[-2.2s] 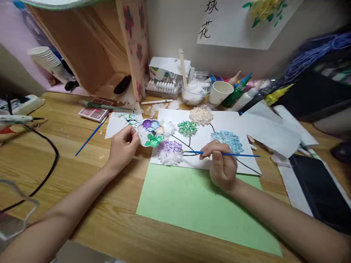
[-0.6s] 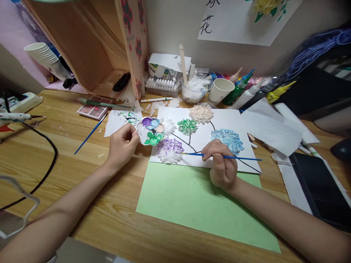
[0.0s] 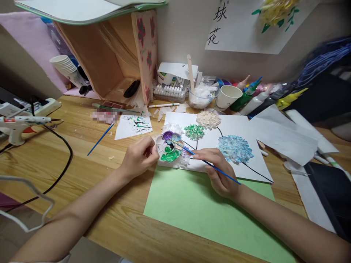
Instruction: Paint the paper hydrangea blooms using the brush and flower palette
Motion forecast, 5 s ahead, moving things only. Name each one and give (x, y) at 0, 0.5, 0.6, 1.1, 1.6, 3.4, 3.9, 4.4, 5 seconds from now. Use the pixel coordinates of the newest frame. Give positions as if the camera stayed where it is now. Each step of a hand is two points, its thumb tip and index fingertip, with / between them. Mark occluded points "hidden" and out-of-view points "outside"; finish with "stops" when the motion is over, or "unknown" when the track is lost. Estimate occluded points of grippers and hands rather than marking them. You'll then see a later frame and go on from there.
flower-shaped paint palette: (169, 146) (166, 144) (162, 139) (162, 139) (162, 139) (163, 140) stops
blue paintbrush: (207, 162) (230, 169) (236, 171) (234, 172) (230, 167) (239, 173) (243, 171) (237, 174) (240, 175)
left hand: (153, 148)/(152, 153) (151, 145)/(148, 150) (148, 142)/(145, 147) stops

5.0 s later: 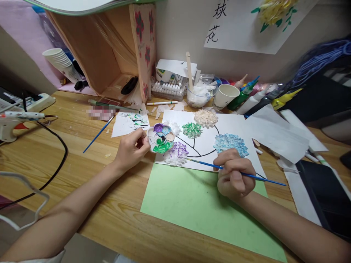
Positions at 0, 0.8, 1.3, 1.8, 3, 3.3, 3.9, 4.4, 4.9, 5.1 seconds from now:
flower-shaped paint palette: (161, 139) (164, 143) (162, 140) (156, 134) (157, 134) (157, 135) (166, 144) (166, 144) (150, 128) (147, 126)
blue paintbrush: (235, 172) (194, 160) (210, 163) (218, 175) (219, 177) (222, 179) (205, 162) (203, 161) (224, 165) (204, 147)
left hand: (146, 139)/(144, 145) (150, 142)/(147, 148) (146, 140)/(144, 146) (142, 136)/(139, 141) (143, 136)/(140, 141) (143, 136)/(140, 142) (151, 143)/(148, 149) (151, 144)/(148, 150) (138, 132)/(135, 136) (135, 130)/(133, 134)
right hand: (230, 168)/(222, 173) (197, 163)/(184, 156) (212, 168)/(198, 162) (211, 172)/(206, 177) (214, 175)/(207, 181) (214, 175)/(208, 181) (207, 169)/(194, 159) (204, 165)/(191, 157) (214, 162)/(199, 163) (197, 147)/(186, 157)

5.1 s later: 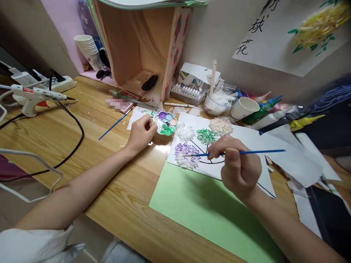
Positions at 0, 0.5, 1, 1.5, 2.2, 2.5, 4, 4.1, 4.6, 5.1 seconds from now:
flower-shaped paint palette: (165, 123) (165, 124) (165, 123) (165, 124) (173, 133) (173, 132) (168, 125) stops
blue paintbrush: (235, 153) (212, 159) (209, 155) (210, 155) (208, 139) (212, 138) (210, 150) (209, 149) (209, 149) (206, 149)
left hand: (153, 126)/(151, 129) (154, 125)/(152, 129) (154, 125)/(152, 129) (154, 125)/(152, 128) (159, 131)/(156, 136) (159, 131)/(155, 135) (155, 126)/(152, 130) stops
right hand: (228, 152)/(211, 160) (206, 155)/(195, 164) (204, 152)/(194, 162) (202, 151)/(193, 160) (208, 139)/(195, 136) (216, 138)/(200, 137) (208, 147)/(198, 155) stops

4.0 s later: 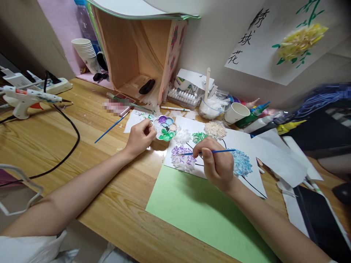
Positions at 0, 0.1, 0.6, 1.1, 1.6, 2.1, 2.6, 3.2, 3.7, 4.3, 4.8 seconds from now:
flower-shaped paint palette: (165, 129) (165, 129) (165, 128) (165, 129) (165, 129) (166, 129) (166, 129) (165, 129) (167, 131) (171, 137) (171, 137)
blue paintbrush: (206, 153) (205, 152) (204, 152) (202, 152) (210, 154) (207, 152) (205, 152) (212, 153) (222, 154) (211, 146) (221, 149)
left hand: (153, 130)/(150, 134) (153, 130)/(150, 134) (153, 130)/(150, 134) (153, 130)/(150, 134) (153, 130)/(150, 134) (153, 130)/(150, 134) (153, 131)/(150, 134) (153, 130)/(151, 134) (155, 131)/(152, 136) (158, 136)/(155, 141) (157, 136)/(155, 140)
right hand: (204, 150)/(194, 158) (203, 149)/(194, 158) (202, 149)/(193, 157) (202, 150)/(194, 159) (207, 150)/(197, 161) (205, 149)/(196, 160) (204, 149)/(194, 159) (209, 149)/(198, 159) (217, 151)/(201, 154) (209, 145)/(195, 142) (222, 148)/(204, 147)

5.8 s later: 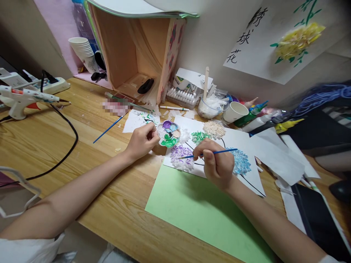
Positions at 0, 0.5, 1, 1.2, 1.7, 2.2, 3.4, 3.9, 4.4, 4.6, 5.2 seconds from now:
blue paintbrush: (207, 154) (226, 152) (205, 146) (203, 145) (215, 160) (204, 162) (208, 159) (211, 147) (210, 146) (227, 160) (213, 161)
right hand: (206, 150)/(195, 159) (221, 150)/(204, 151) (201, 147)/(190, 144) (202, 146)/(190, 143) (212, 159)/(200, 165) (199, 160)/(192, 166) (202, 159)/(194, 163) (211, 148)/(198, 146) (210, 146)/(197, 145) (219, 155)/(206, 160) (208, 157)/(198, 163)

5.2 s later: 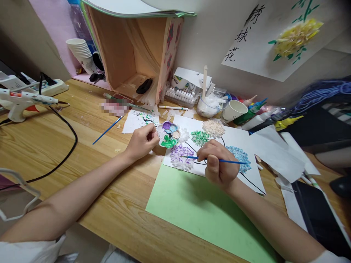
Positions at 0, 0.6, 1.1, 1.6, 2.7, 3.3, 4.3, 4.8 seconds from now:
blue paintbrush: (212, 160) (209, 158) (214, 157) (205, 144) (205, 163) (207, 160) (209, 157) (212, 159)
right hand: (207, 156)/(198, 163) (205, 156)/(196, 162) (208, 155)/(198, 159) (202, 144)/(192, 143) (203, 162)/(194, 168) (205, 158)/(195, 165) (204, 154)/(195, 162) (203, 157)/(194, 161)

